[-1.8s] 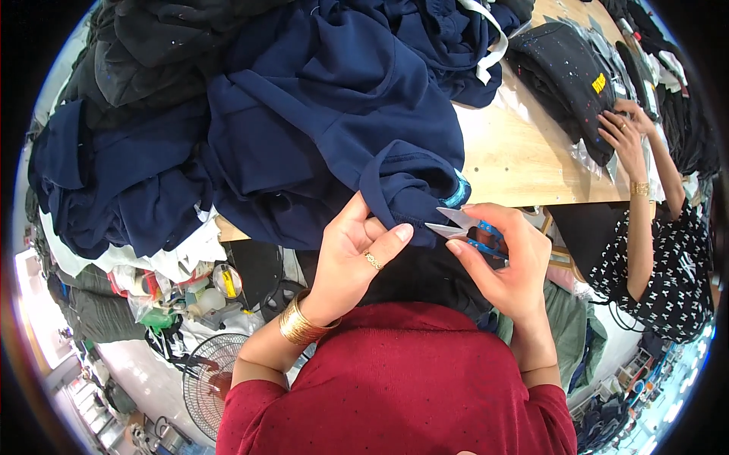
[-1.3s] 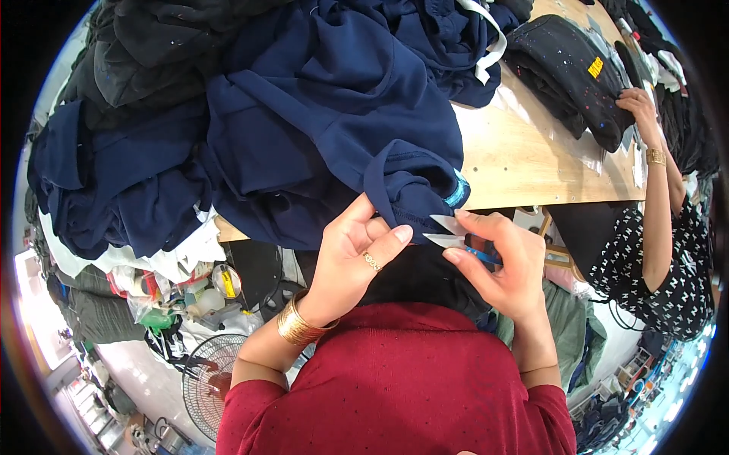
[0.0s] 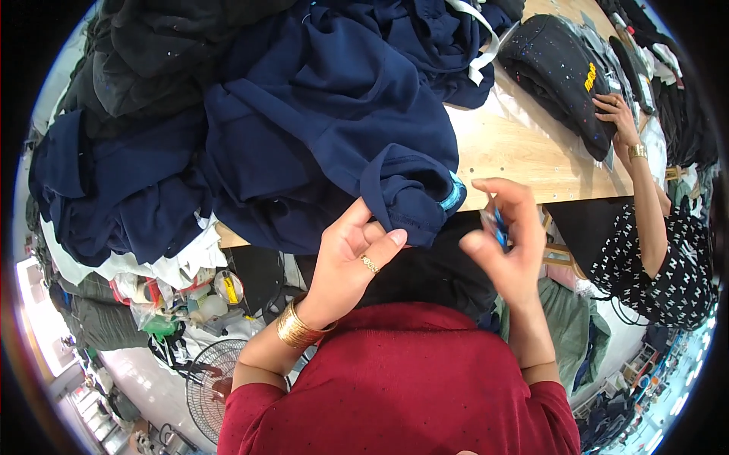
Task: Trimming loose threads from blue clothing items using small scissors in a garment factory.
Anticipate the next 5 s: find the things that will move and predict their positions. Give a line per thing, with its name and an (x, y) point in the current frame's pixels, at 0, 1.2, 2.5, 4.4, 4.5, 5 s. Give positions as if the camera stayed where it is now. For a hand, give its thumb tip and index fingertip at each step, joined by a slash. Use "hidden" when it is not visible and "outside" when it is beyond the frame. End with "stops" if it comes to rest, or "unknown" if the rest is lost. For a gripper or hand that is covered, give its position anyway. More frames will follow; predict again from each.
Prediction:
blue-handled thread snips: (497, 225) (483, 172) (482, 148) (502, 155) (537, 173) (512, 174)
navy garment with light blue trim: (328, 136) (397, 122) (344, 125) (370, 134) (377, 130) (352, 132)
left hand: (401, 234)/(400, 187) (399, 166)/(385, 172) (328, 134)/(337, 129) (423, 177)/(437, 167) (449, 172)/(465, 167) (464, 168)/(481, 167)
right hand: (454, 241)/(478, 186) (465, 187)/(469, 169) (479, 159)/(489, 143) (510, 163)/(509, 164) (545, 172)/(534, 165) (496, 181)/(478, 163)

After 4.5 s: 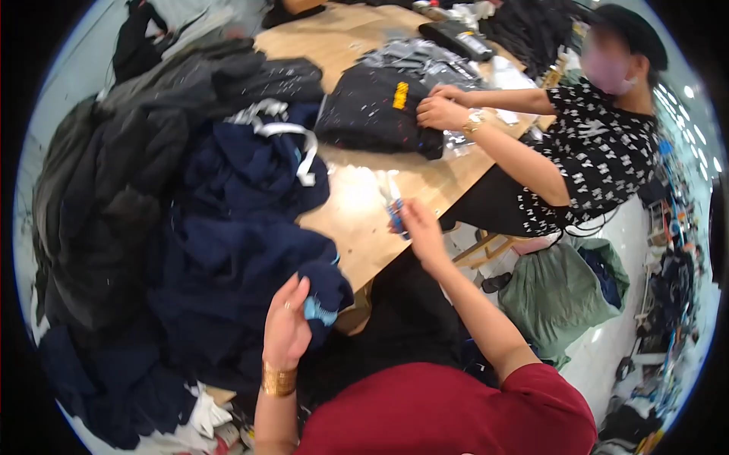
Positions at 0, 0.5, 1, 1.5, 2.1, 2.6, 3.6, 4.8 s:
blue-handled thread snips: (396, 214) (348, 247) (291, 247) (342, 291) (354, 287) (346, 280) (356, 250) (368, 253)
navy garment with light blue trim: (241, 284) (230, 295) (236, 284) (231, 286) (217, 301) (217, 299) (232, 297) (230, 301)
left hand: (304, 280)/(317, 266) (298, 276)/(313, 265) (284, 289)/(292, 287) (269, 276)/(274, 268) (271, 274)/(278, 267) (299, 294)/(284, 273) (316, 292)/(308, 263) (318, 295)/(319, 279)
right hand: (401, 208)/(391, 210) (336, 263)/(324, 256) (284, 259)/(283, 249) (309, 293)/(312, 277) (324, 288)/(329, 280) (332, 301)/(333, 267) (340, 264)/(327, 264) (353, 272)/(351, 254)

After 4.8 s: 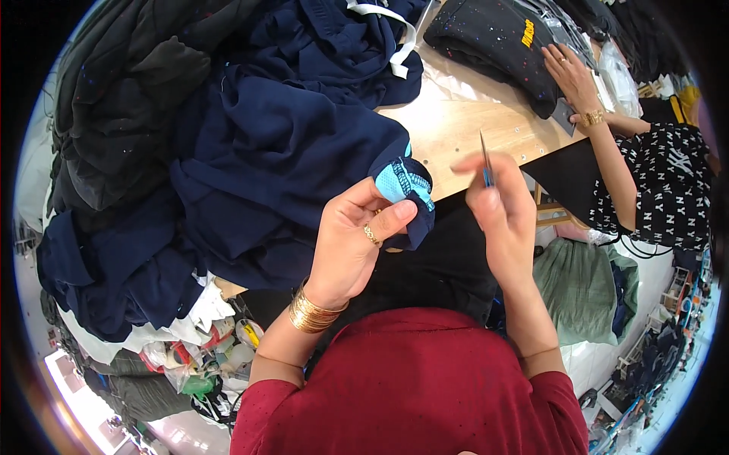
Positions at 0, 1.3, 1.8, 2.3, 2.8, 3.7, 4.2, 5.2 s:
blue-handled thread snips: (487, 173) (492, 209) stops
navy garment with light blue trim: (285, 182) (317, 161) (314, 161) stops
left hand: (410, 203)/(413, 184) (448, 187)/(446, 169) (445, 186)/(439, 177) (447, 183)/(443, 170) (445, 179)/(442, 170) (445, 179)/(440, 168) (453, 188)/(445, 172) (452, 188)/(445, 170)
right hand: (465, 190)/(463, 166) (472, 216)/(498, 203) (474, 216)/(504, 202) (473, 216)/(499, 200) (473, 214)/(497, 201) (470, 209)/(497, 203) (472, 213)/(497, 205) (467, 209)/(492, 201)

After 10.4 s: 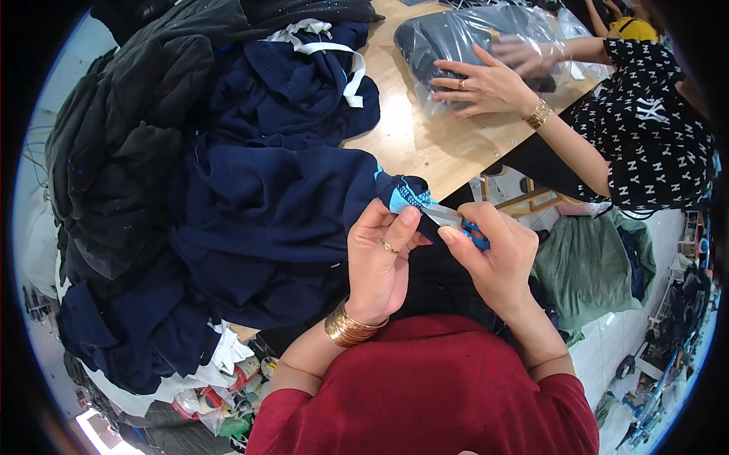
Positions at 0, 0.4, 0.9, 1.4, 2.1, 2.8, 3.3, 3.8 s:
left hand: (408, 206)/(412, 198) (405, 210)/(411, 200) (403, 208)/(412, 199) (407, 196)/(416, 200) (409, 202)/(415, 209) (403, 201)/(408, 217) (405, 201)/(416, 196) (407, 206)/(420, 198)

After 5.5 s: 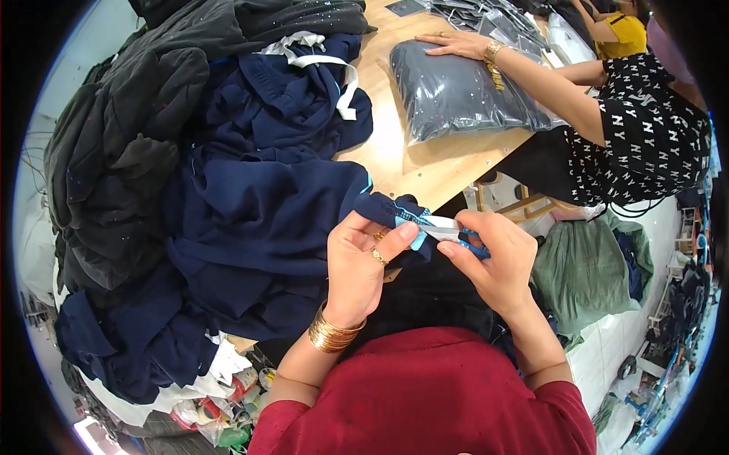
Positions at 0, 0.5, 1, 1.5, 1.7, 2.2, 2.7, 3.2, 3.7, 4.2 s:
blue-handled thread snips: (456, 232) (453, 233) (454, 234) (457, 235) (457, 233) (457, 230) (463, 232) (452, 226) (460, 208) (454, 199)
navy garment with light blue trim: (271, 235) (274, 236) (275, 238) (275, 240) (276, 238) (276, 235) (276, 239) (270, 236) (273, 231) (255, 236)
left hand: (412, 226)/(404, 209) (412, 228)/(403, 209) (412, 231)/(402, 213) (413, 230)/(407, 211) (413, 230)/(406, 212) (414, 227)/(407, 209) (413, 229)/(407, 215) (407, 219)/(406, 204) (414, 221)/(415, 208) (372, 202)/(370, 185)
right hand: (436, 247)/(459, 222) (436, 246)/(459, 223) (440, 246)/(459, 225) (441, 244)/(464, 224) (440, 245)/(464, 224) (438, 241)/(463, 221) (444, 240)/(466, 223) (437, 239)/(461, 216) (436, 223)/(443, 203) (437, 214)/(445, 180)

